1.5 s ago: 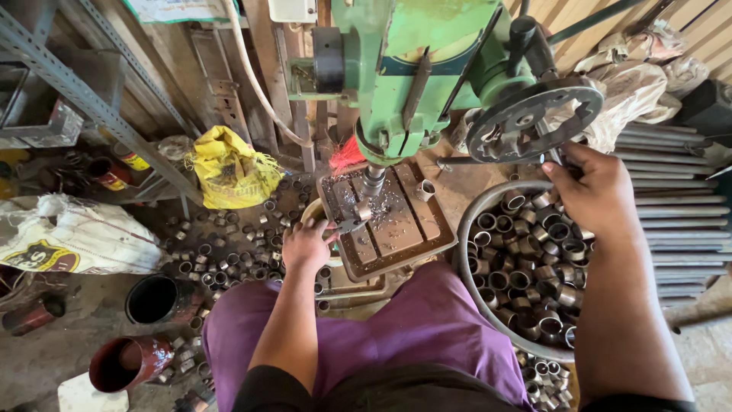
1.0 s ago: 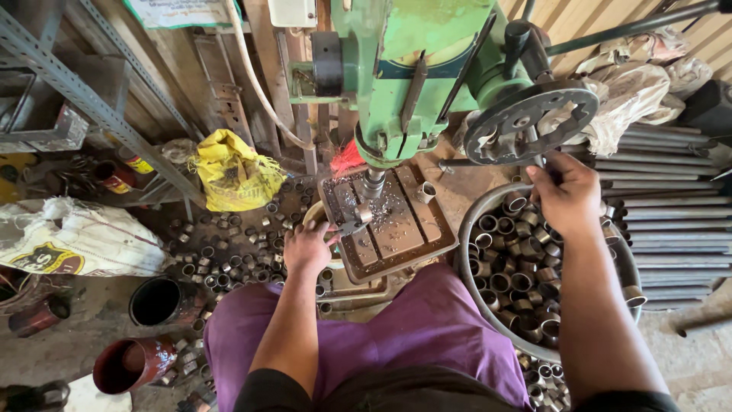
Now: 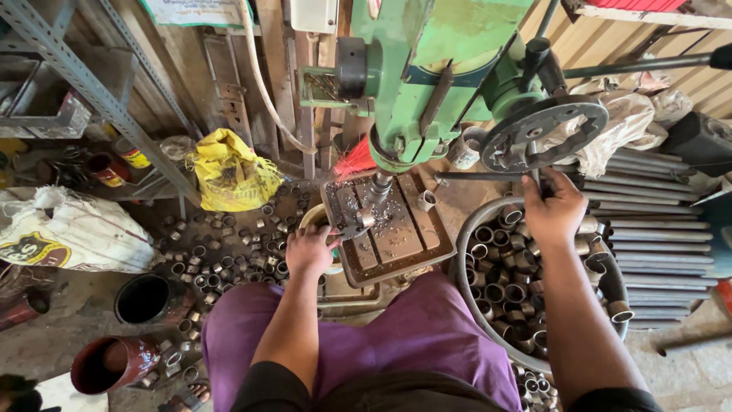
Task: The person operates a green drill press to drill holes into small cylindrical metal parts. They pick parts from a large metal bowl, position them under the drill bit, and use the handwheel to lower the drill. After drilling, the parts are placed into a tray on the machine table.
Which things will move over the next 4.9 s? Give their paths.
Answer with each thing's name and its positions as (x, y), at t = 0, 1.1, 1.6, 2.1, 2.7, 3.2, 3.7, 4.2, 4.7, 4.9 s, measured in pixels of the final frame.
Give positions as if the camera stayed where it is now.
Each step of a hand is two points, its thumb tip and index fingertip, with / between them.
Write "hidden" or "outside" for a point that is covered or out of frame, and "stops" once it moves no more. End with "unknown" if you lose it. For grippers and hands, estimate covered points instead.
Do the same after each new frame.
red-handled pliers: (344, 233) (344, 233) (343, 233) (345, 236) (345, 235) (345, 233) (344, 235) (344, 233) (326, 238) (296, 243)
small cylindrical metal part: (366, 219) (365, 217) (364, 217) (367, 219) (364, 220) (365, 219) (365, 220) (364, 217) (347, 217) (318, 218)
left hand: (339, 240)/(329, 234) (341, 241)/(328, 234) (337, 239)/(328, 236) (336, 245)/(328, 233) (338, 240)/(326, 231) (337, 241)/(326, 229) (337, 240)/(328, 238) (340, 243)/(327, 235) (312, 253)/(307, 237) (285, 257)/(284, 253)
right hand: (526, 179)/(537, 170) (527, 168)/(523, 174) (523, 169)/(513, 176) (561, 37)/(537, 25) (532, 177)/(541, 141) (536, 173)/(539, 175) (518, 173)/(520, 179) (601, 180)/(674, 142) (595, 243)/(634, 224) (573, 281)/(586, 273)

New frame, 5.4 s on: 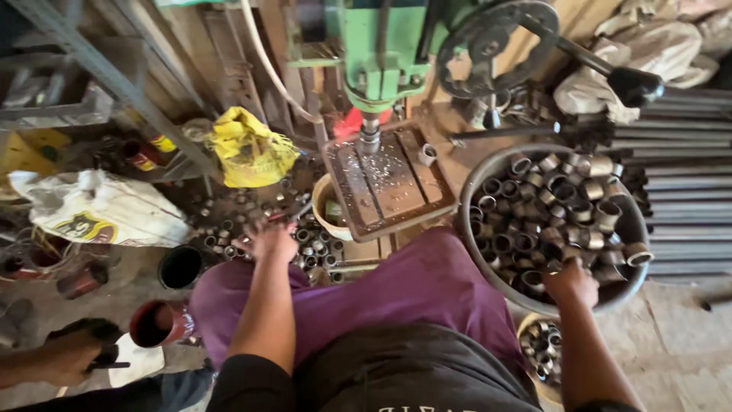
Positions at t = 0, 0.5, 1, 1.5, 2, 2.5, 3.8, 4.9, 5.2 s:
drill press handwheel with feed levers: (496, 48) (496, 48) (496, 48) (496, 48) (496, 48) (496, 61) (512, 66) (524, 65) (524, 65)
red-handled pliers: (291, 214) (323, 215) (378, 224) (375, 226) (367, 227) (338, 198) stops
small cylindrical metal part: (554, 269) (519, 218) (416, 216) (408, 213) (390, 211) (356, 183) stops
left hand: (289, 236)/(286, 222) (312, 236)/(316, 225) (357, 239)/(363, 230) (354, 240)/(363, 232) (344, 235)/(350, 224) (332, 206)/(324, 195) stops
right hand: (539, 266)/(570, 261) (501, 211)/(511, 205) (424, 212)/(420, 205) (412, 227)/(414, 203) (413, 213)/(418, 189) (580, 70)/(598, 42) (508, 125)/(506, 112) stops

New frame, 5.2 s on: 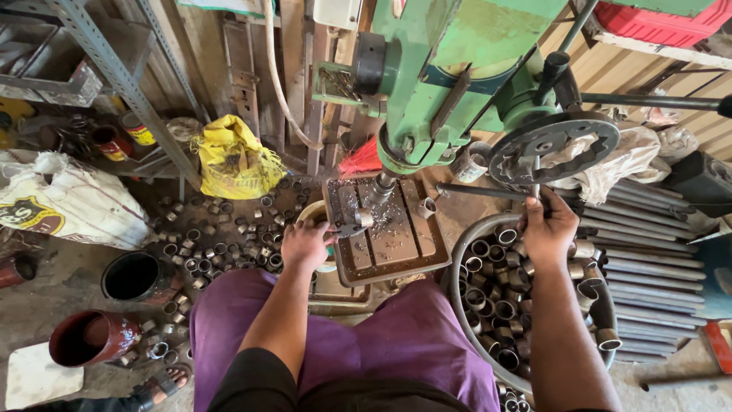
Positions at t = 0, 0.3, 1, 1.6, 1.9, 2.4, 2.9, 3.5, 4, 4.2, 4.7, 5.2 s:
drill press handwheel with feed levers: (552, 150) (551, 150) (545, 153) (546, 158) (542, 162) (537, 151) (545, 150) (550, 149) stops
red-handled pliers: (343, 231) (344, 231) (344, 230) (344, 231) (344, 233) (341, 231) (343, 230) (342, 228) (338, 232) (323, 228) (266, 244) (278, 254)
small cylindrical metal part: (364, 219) (364, 219) (363, 218) (365, 219) (364, 222) (362, 218) (365, 218) (364, 217) (361, 219) (344, 211) hidden hidden
left hand: (335, 238)/(325, 228) (334, 238)/(325, 229) (336, 239)/(326, 230) (336, 237)/(326, 231) (333, 240)/(325, 232) (333, 237)/(324, 229) (334, 237)/(325, 226) (336, 238)/(326, 228) (331, 240)/(322, 234) (309, 241)/(306, 232) (269, 259)/(252, 245) (279, 274)/(270, 255)
right hand: (529, 197)/(531, 186) (542, 191)/(523, 191) (567, 136)/(546, 128) (634, 92)/(601, 92) (550, 197)/(565, 193) (538, 191)/(541, 186) (538, 189)/(540, 198) (578, 198)/(606, 178) (590, 218)/(717, 208) (622, 252)/(704, 239) (555, 307)/(569, 297) (536, 299)/(560, 293)

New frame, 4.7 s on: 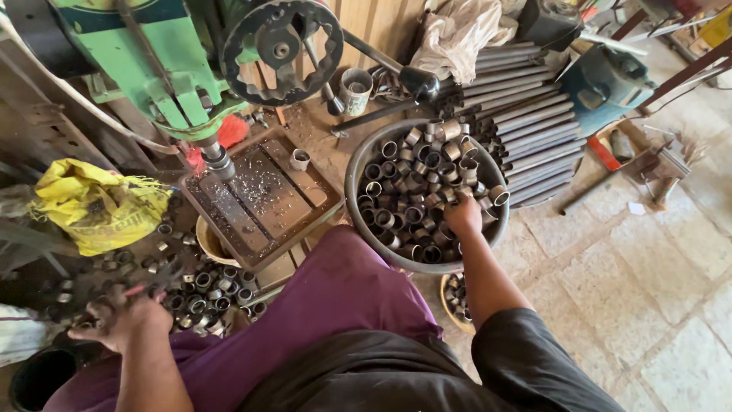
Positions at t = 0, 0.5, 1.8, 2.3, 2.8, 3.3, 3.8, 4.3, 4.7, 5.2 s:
drill press handwheel with feed levers: (281, 51) (281, 51) (281, 51) (281, 51) (281, 51) (317, 70) (331, 69) (336, 67) (345, 72) (337, 71)
red-handled pliers: (151, 284) (169, 286) (273, 255) (273, 255) (261, 244) (224, 238) stops
small cylindrical metal part: hidden (448, 197) (311, 221) (309, 233) (281, 223) (239, 216) stops
left hand: (162, 296)/(137, 293) (179, 305)/(162, 292) (251, 278)/(255, 265) (250, 277)/(255, 267) (245, 260)/(235, 247) (219, 250)/(208, 248) (220, 246)/(209, 238) stops
right hand: (445, 200)/(454, 186) (431, 201)/(449, 186) (318, 211)/(316, 196) (317, 215)/(314, 216) (314, 250)/(322, 209) (388, 64)/(397, 31) (376, 107)/(373, 103) (360, 120)/(359, 103) (376, 122)/(378, 104) (357, 120)/(362, 95)

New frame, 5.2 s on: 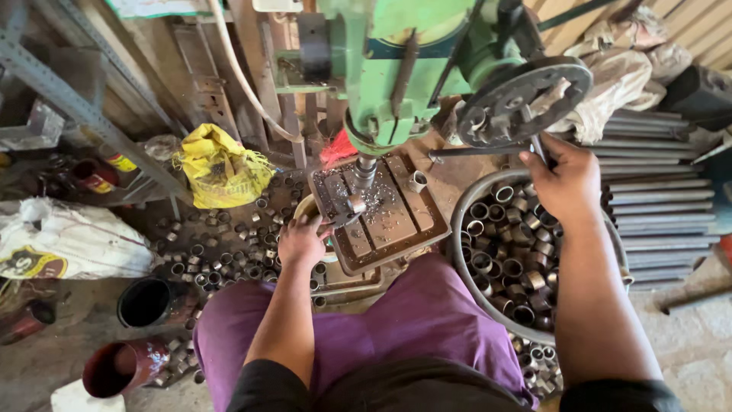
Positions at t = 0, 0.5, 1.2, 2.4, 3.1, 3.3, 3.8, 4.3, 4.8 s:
right hand: (523, 154)/(537, 131) (521, 152)/(529, 134) (517, 149)/(530, 133) outside (539, 144)/(537, 126) (542, 141)/(543, 135) (533, 144)/(535, 121) (527, 145)/(525, 127) (605, 138)/(651, 105)

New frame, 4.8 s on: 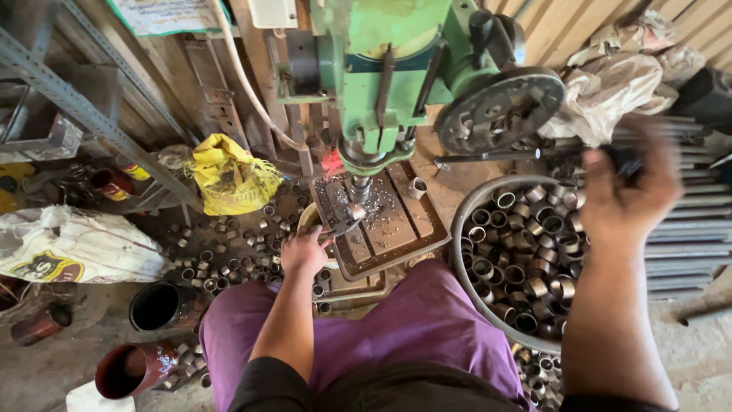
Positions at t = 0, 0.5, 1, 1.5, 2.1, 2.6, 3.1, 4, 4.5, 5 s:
drill press handwheel with feed levers: (499, 111) (505, 108) (505, 108) (505, 108) (505, 108) (505, 108) (505, 108) (514, 116) (509, 115) (503, 115)
red-handled pliers: (340, 228) (331, 230) (295, 242) (318, 248) (356, 250) (357, 251) (340, 239) (342, 227) stops
small cylindrical metal part: (356, 212) (351, 210) (319, 223) hidden hidden hidden hidden hidden hidden hidden
small cylindrical metal part: hidden hidden hidden (546, 231) (387, 238) (384, 237) (358, 224) (358, 213) stops
left hand: (331, 238)/(320, 228) (320, 245)/(312, 227) (284, 263)/(282, 250) (303, 278)/(310, 258) (334, 268)/(337, 261) (335, 267)/(335, 260) (332, 249)/(320, 241) (333, 236)/(324, 229) stops
right hand: (591, 151)/(635, 120) (615, 209)/(659, 170) (541, 246)/(547, 233) (533, 228)/(540, 223) (386, 233)/(385, 226) (385, 239)/(384, 224) (410, 228)/(411, 203) (557, 162)/(558, 138) (535, 160)/(534, 141) (514, 161)/(510, 157)

